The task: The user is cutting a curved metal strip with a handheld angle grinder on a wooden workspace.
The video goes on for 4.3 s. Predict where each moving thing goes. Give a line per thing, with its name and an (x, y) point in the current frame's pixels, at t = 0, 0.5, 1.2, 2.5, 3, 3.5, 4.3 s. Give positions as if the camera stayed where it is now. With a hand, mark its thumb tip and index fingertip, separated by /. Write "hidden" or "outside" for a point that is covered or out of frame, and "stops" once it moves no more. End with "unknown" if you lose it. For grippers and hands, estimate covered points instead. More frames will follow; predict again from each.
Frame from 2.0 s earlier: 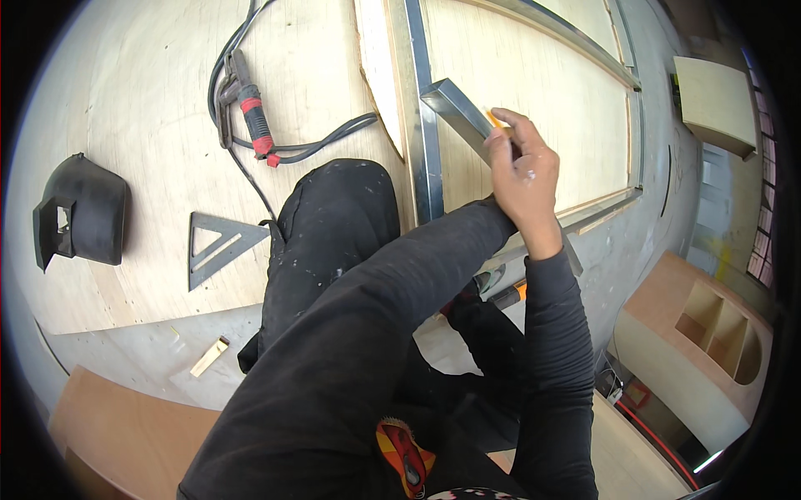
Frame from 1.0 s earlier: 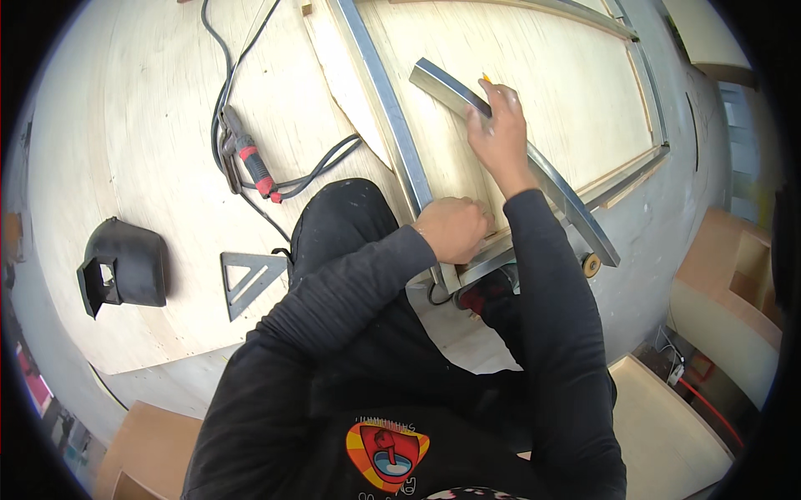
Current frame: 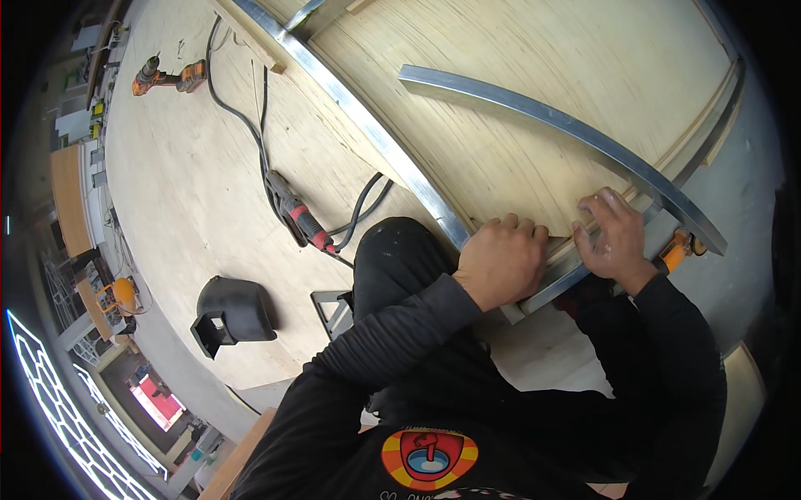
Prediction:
gray triangular speed square: (332, 310) (332, 310) (332, 310) (297, 204) (359, 149) (318, 135) (357, 135)
left hand: (541, 257)/(528, 244) (539, 251)/(532, 237) (358, 219)/(351, 225) (334, 144)/(332, 136) (389, 119)/(348, 73) (326, 121)/(310, 69) (381, 111)/(363, 72)
right hand: (582, 224)/(587, 208) (584, 219)/(589, 199) (597, 198)/(595, 183) (586, 209)/(587, 199) stops

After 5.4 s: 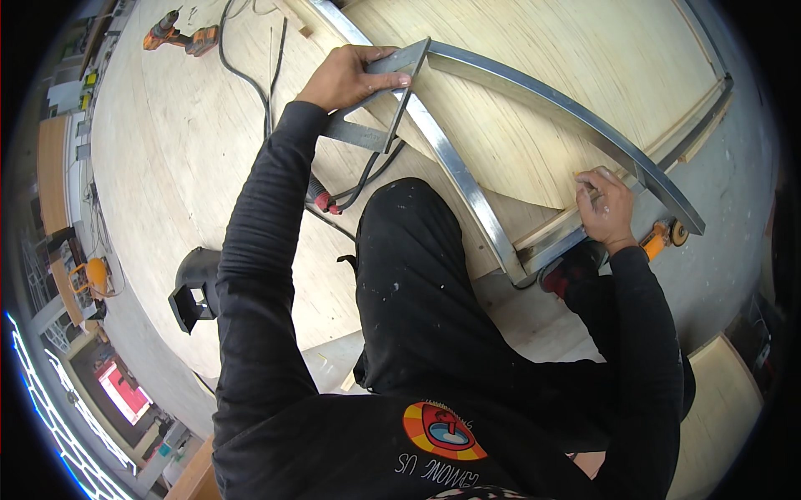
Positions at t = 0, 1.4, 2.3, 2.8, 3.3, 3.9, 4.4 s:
loose square metal tube: (582, 117) (582, 117) (582, 117) (582, 117) (582, 117) (608, 141) (565, 100)
gray triangular speed square: (386, 97) (393, 92) (393, 92) (386, 89) (410, 80) (508, 158) (488, 162)
short yellow pencil: hidden (428, 94) (423, 91) (545, 316) (585, 370) hidden hidden
left hand: (410, 85)/(392, 56) (416, 77)/(394, 48) (420, 77)/(397, 47) (415, 75)/(396, 48) (380, 14)/(414, 28) (536, 162)/(532, 135) (515, 164)/(505, 127)
right hand: (583, 189)/(583, 182) (434, 100)/(432, 89) (429, 100)/(426, 95) (562, 309)/(550, 306) (585, 381)/(578, 364) (676, 260)/(672, 254) (660, 186)/(661, 168)

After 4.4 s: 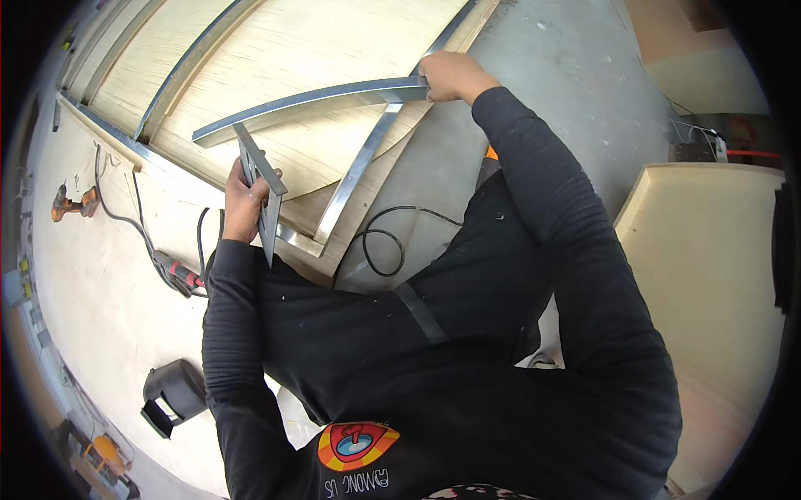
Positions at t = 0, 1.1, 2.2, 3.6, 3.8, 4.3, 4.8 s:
loose square metal tube: (319, 99) (328, 65) stops
gray triangular speed square: (263, 185) (361, 140) (359, 136) (353, 131) stops
left hand: (277, 173)/(265, 153) (373, 113)/(347, 122) (358, 109)/(353, 116) (357, 105)/(350, 112) stops
right hand: (438, 93)/(431, 80) (413, 44)/(409, 35) (411, 80)/(416, 86) (400, 92)/(398, 96) (400, 91)/(398, 95) (402, 90)/(399, 94) (396, 89)/(396, 96)

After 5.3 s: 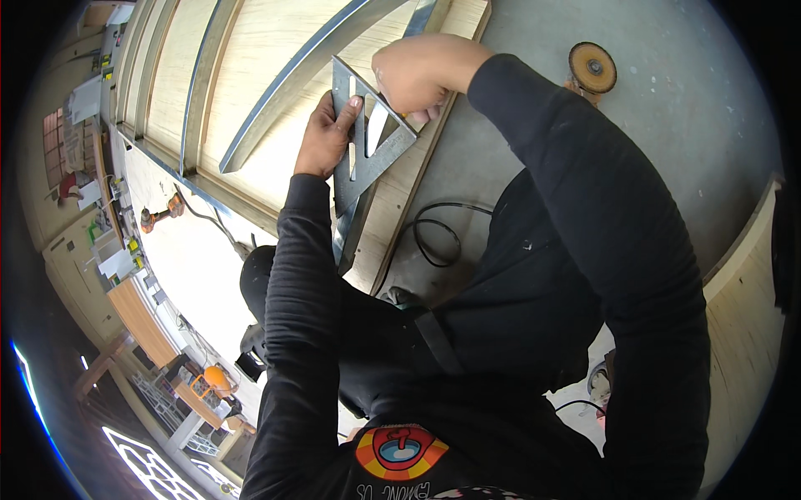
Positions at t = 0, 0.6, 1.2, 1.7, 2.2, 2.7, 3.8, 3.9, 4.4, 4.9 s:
gray triangular speed square: (365, 127) (368, 128) (368, 122) (318, 141) (323, 131) (309, 140) (289, 133) stops
short yellow pencil: hidden hidden hidden hidden hidden (296, 146) (348, 137) (336, 139) (333, 143) (319, 158)
left hand: (360, 96)/(361, 102) (359, 96)/(361, 99) (353, 93)/(356, 98) (285, 139)/(290, 134) (291, 144)/(285, 148) (305, 149)/(308, 145) (373, 130)/(365, 125) (361, 136)/(354, 131) (363, 140)/(337, 126) (431, 175)/(394, 125)
right hand: (408, 93)/(411, 103) (407, 99)/(414, 107) (400, 57)/(405, 62) (362, 55)/(389, 48) (366, 62)/(370, 54) (312, 136)/(325, 121) (685, 207)/(682, 187) (675, 223)/(673, 205) (666, 302)/(668, 284) (634, 301)/(636, 286)

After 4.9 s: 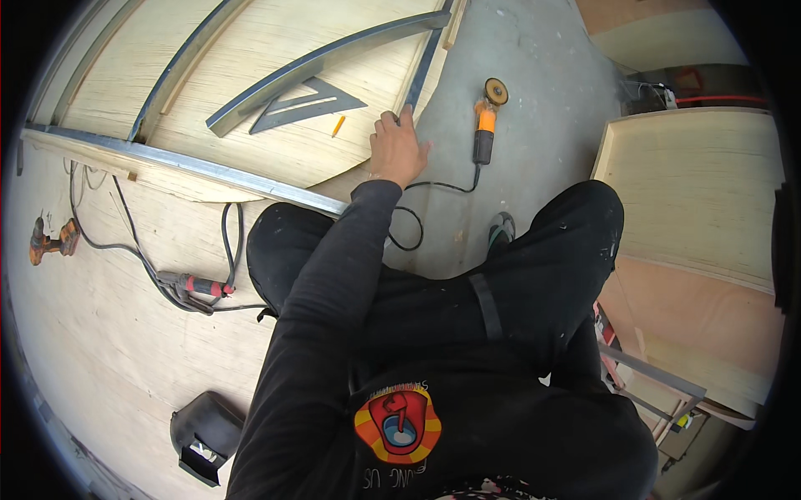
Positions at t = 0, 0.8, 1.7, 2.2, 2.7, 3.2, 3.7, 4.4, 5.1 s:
loose square metal tube: (320, 61) (320, 61) (327, 62) (275, 64) (274, 68) (280, 63) (284, 59) (228, 97) (270, 56)
left hand: (427, 144)/(405, 107) (398, 142)/(380, 121) (378, 183)/(357, 185) (380, 187)/(363, 187) (376, 192)/(363, 194) (377, 193)/(362, 195) (379, 193)/(362, 195) (380, 177)/(359, 182) (375, 171)/(342, 180)
right hand: (557, 210)/(552, 205) (558, 221)/(553, 218) (368, 43)/(361, 20) (312, 44)/(305, 29) (314, 51)/(307, 31) (315, 49)/(307, 30) (316, 48)/(309, 26) (354, 48)/(347, 20) (486, 136)/(496, 133)

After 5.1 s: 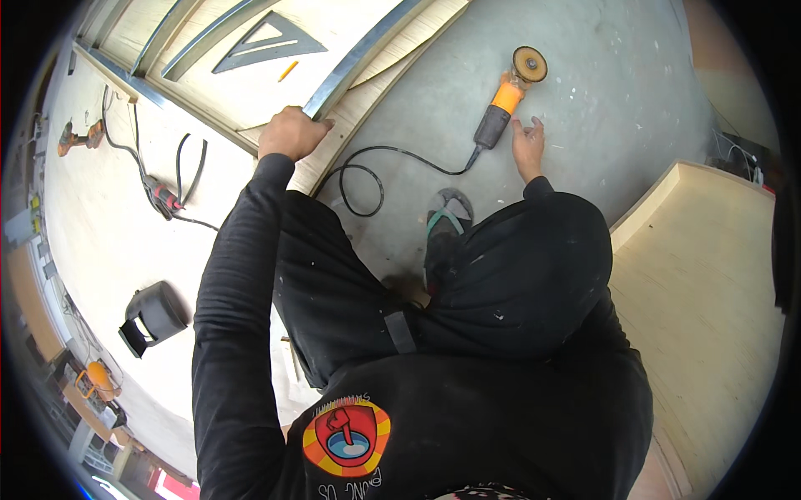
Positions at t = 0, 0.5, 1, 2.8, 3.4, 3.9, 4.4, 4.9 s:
orange angle grinder: (507, 97) (512, 93) (552, 33) (258, 167) (320, 73) (418, 42) (483, 54) (479, 48)
left hand: (329, 122)/(300, 125) (327, 122)/(299, 124) (329, 120)/(307, 116) (423, 167)/(421, 137) (471, 121)/(467, 102) (488, 122)/(462, 90) (244, 109)/(196, 131) (242, 115)/(219, 130)
right hand: (515, 117)/(533, 118) (490, 102)/(494, 108) (521, 47)/(523, 45) (320, 55)/(323, 65) outside/(382, 20) (412, 53)/(427, 28) (477, 72)/(481, 46) (475, 67)/(474, 35)

